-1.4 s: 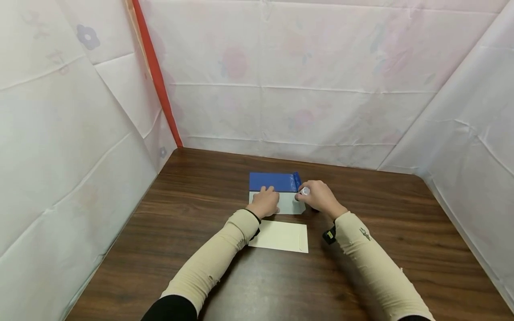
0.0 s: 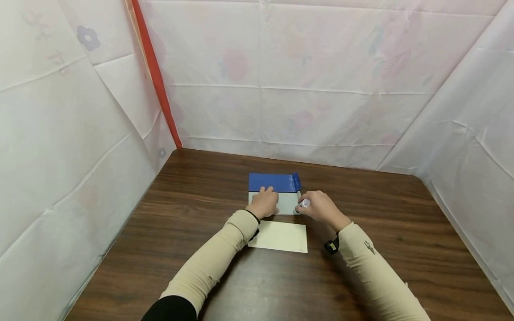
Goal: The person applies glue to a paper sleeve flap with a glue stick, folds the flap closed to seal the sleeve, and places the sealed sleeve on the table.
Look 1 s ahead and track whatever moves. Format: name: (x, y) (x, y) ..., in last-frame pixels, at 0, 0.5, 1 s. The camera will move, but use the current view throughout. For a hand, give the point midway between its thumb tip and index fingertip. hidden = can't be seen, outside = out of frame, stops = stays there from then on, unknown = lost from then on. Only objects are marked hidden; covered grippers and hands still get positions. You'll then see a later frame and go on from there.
glue stick with white end: (304, 204) (307, 204) (304, 189)
right hand: (291, 207) (292, 206) (290, 191)

